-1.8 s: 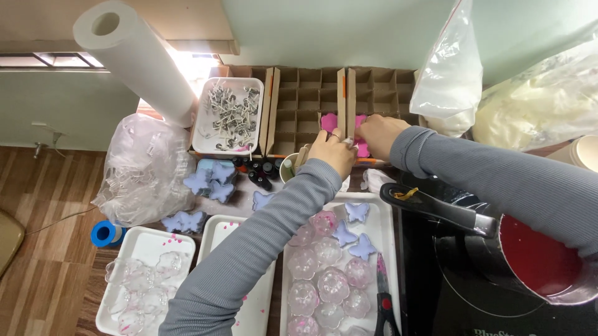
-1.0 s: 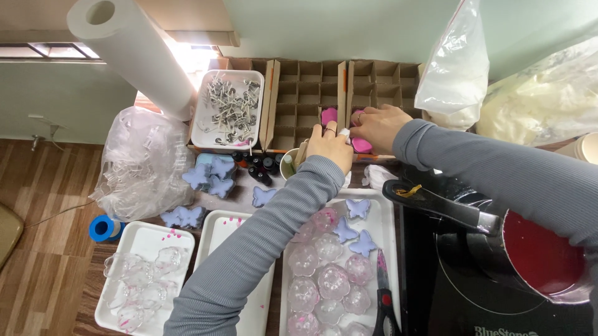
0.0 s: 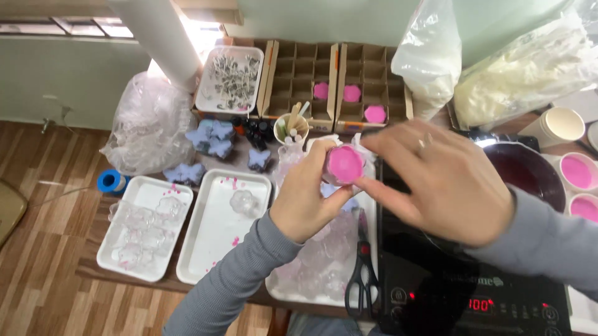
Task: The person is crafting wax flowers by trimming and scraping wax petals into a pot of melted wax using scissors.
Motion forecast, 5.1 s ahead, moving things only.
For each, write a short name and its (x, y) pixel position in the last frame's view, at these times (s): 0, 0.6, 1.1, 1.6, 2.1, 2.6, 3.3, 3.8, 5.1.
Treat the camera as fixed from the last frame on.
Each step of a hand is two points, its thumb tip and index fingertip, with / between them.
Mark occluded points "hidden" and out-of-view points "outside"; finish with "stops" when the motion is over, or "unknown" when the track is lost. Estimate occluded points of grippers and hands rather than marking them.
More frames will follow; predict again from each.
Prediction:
clear flower-shaped cup with pink wax: (344, 164) (358, 236) (371, 216) (342, 202) (343, 205) (367, 214) (485, 233) (494, 170) (491, 187)
black scissors with red pivot: (363, 250) (363, 250) (360, 256) (372, 244) (376, 211) (387, 206) (484, 211) (535, 221) (506, 162)
left hand: (357, 187)/(341, 154) (367, 260)/(351, 218) (383, 241)/(372, 196) (348, 217)/(339, 184) (332, 211)/(353, 191) (374, 236)/(356, 191) (501, 269)/(483, 200) (506, 195)/(506, 145) (507, 207)/(499, 162)
right hand: (357, 190)/(370, 141) (376, 314)/(363, 303) (373, 323)/(352, 311) (388, 280)/(374, 253) (405, 279)/(394, 266) (414, 275)/(412, 259) (511, 288)/(476, 241) (562, 272)/(555, 234) (522, 202)/(547, 172)

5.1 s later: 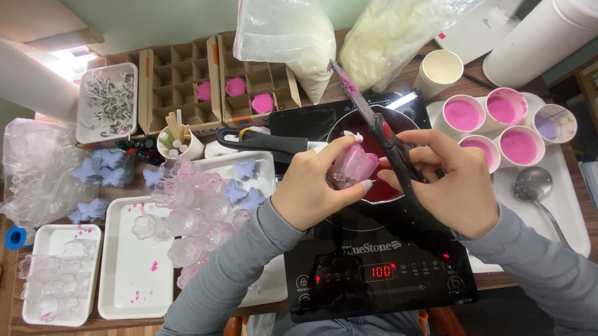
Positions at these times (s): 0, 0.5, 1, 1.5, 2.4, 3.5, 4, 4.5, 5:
clear flower-shaped cup with pink wax: (353, 166) (355, 168) (356, 161) (351, 159) (337, 168) (330, 154) (340, 156) (346, 158) (349, 160)
black scissors with red pivot: (382, 129) (376, 140) (373, 132) (383, 123) (368, 131) (411, 151) (416, 175) (421, 175) (423, 167)
left hand: (367, 186)/(356, 138) (367, 187)/(359, 143) (374, 176)/(355, 134) (362, 174)/(350, 131) (344, 186)/(342, 144) (332, 168)/(333, 128) (344, 156)/(348, 132) (344, 150)/(350, 135) (348, 150)/(350, 140)
right hand: (384, 175)/(400, 138) (381, 175)/(393, 138) (381, 167)/(394, 133) (390, 158)/(404, 128) (397, 164)/(393, 132) (424, 191)/(435, 152) (435, 214)/(448, 170) (439, 214)/(452, 167) (470, 193)/(459, 154)

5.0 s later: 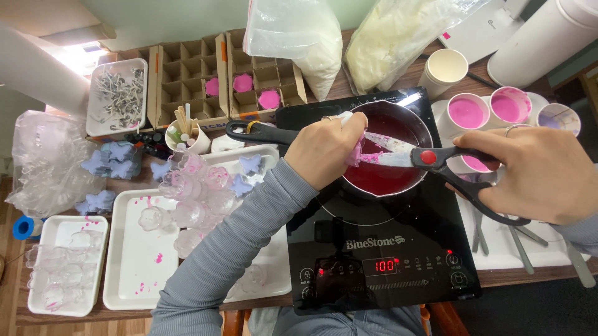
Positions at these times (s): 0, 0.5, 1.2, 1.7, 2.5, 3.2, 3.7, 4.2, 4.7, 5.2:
clear flower-shaped cup with pink wax: (353, 149) (357, 150) (358, 150) (357, 142) (360, 150) (366, 148) (367, 143) (369, 135) (366, 145) (364, 150)
black scissors with red pivot: (428, 158) (419, 153) (418, 145) (415, 137) (416, 153) (420, 148) (421, 149) (424, 141) (423, 149) (427, 152)
pink wax chunk: hidden hidden hidden hidden hidden hidden hidden (380, 129) (378, 139) (378, 143)
left hand: (352, 139)/(355, 129) (348, 138)/(353, 124) (347, 138)/(353, 126) (342, 126)/(348, 117) (344, 135)/(353, 120) (349, 135)/(357, 123) (350, 135)/(356, 122) (359, 144)/(358, 120) (380, 173)/(378, 117) (379, 177)/(379, 119)
right hand: (475, 183)/(464, 145) (470, 178)/(455, 140) (474, 164)/(453, 128) (458, 154)/(449, 118) (473, 178)/(456, 141) (459, 171)/(455, 133) (457, 169)/(459, 136) (479, 164)/(470, 137) (464, 176)/(471, 147) (462, 184)/(472, 153)

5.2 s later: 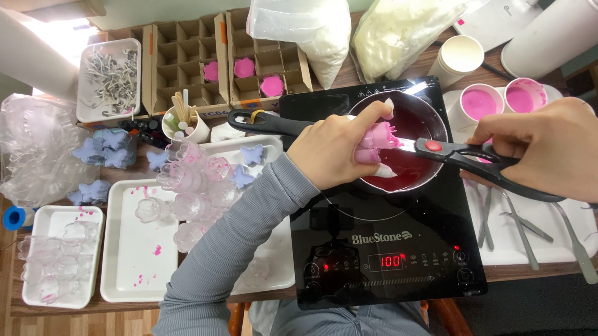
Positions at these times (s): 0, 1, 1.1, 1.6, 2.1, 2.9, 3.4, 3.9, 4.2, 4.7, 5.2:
clear flower-shaped cup with pink wax: (370, 144) (362, 140) (360, 139) (348, 139) (344, 126) (365, 133) (370, 144) (372, 146) stops
black scissors with red pivot: (433, 147) (453, 143) (454, 141) (446, 126) (466, 128) (452, 155) (451, 157) (447, 151) (444, 150) (433, 147) (431, 148)
pink wax chunk: (383, 136) (399, 129) (402, 127) (407, 118) hidden hidden hidden hidden hidden hidden hidden
left hand: (386, 172)/(387, 112) (376, 160)/(380, 98) (370, 156)/(375, 93) (360, 153)/(362, 89) (362, 150)/(348, 94) (358, 129)/(368, 96) (367, 121)/(371, 100) (366, 131)/(375, 106) (367, 136)/(380, 106) stops
right hand: (468, 180)/(479, 149) (486, 178)/(497, 153) (487, 176)/(498, 153) (469, 162)/(490, 147) (493, 168)/(512, 151) (474, 193)/(490, 159) (481, 198)/(498, 167) (475, 189)/(488, 151) (478, 186)/(489, 149) (465, 176)/(473, 136) (466, 180)/(479, 143)

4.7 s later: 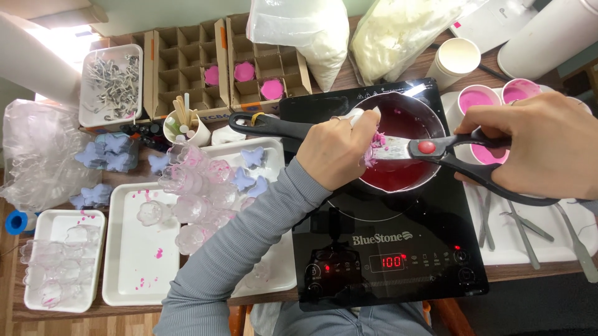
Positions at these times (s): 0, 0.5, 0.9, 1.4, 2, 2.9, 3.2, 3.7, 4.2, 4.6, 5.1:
clear flower-shaped cup with pink wax: (368, 151) (370, 149) (370, 149) (371, 147) (370, 143) (367, 136) (364, 138) (365, 137) (364, 137) stops
black scissors with red pivot: (426, 147) (424, 148) (426, 149) (428, 149) (429, 149) (436, 146) (450, 145) (451, 144) (453, 137) stops
pink wax chunk: hidden hidden hidden hidden (379, 138) (381, 133) (389, 129) (396, 132) (400, 124) stops
left hand: (362, 139)/(373, 112) (362, 139)/(370, 111) (362, 138)/(372, 113) (363, 139)/(372, 113) (362, 139)/(367, 119) (348, 128)/(353, 113) (347, 126)/(352, 112) (345, 130)/(355, 109) stops
right hand: (458, 175)/(465, 136) (460, 180)/(471, 143) (461, 176)/(473, 142) (467, 179)/(481, 149) (462, 181)/(484, 152) (469, 177)/(489, 154) (474, 180)/(495, 156) (490, 177)/(505, 154) (487, 174)/(506, 149) stops

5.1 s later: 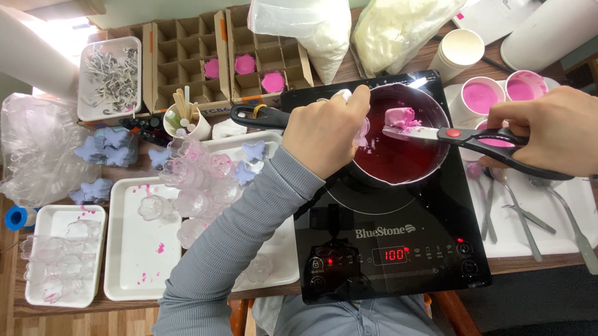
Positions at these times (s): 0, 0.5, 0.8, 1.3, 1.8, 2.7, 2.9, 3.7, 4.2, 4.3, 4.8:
clear flower-shaped cup with pink wax: (361, 133) (361, 132) (360, 133) (360, 132) (351, 129) (360, 133) (373, 152) (384, 162) (384, 162) (383, 161) (363, 146)
black scissors with red pivot: (452, 133) (453, 132) (451, 134) (453, 131) (459, 131) (474, 138) (463, 141) (443, 154) (430, 161) (428, 162) (444, 158)
pink wax chunk: (400, 119) (401, 118) (399, 119) (399, 120) (402, 122) (416, 119) (407, 121) hidden hidden hidden hidden
left hand: (347, 128)/(355, 101) (347, 127)/(356, 99) (348, 127)/(355, 100) (345, 129)/(356, 100) (336, 126)/(345, 93) (349, 123)/(357, 98) (377, 140)/(388, 111) (385, 159)/(381, 147) (382, 160)/(378, 150) (380, 159)/(377, 150) (365, 136)/(363, 120)
right hand: (489, 169)/(506, 142) (486, 169)/(505, 143) (484, 169)/(504, 142) (483, 172)/(503, 150) (484, 169)/(506, 150) (493, 177)/(511, 162) (483, 180)/(502, 172) (466, 178)/(482, 183) (454, 184)/(470, 191) (453, 185)/(469, 192) (465, 187)/(483, 189)

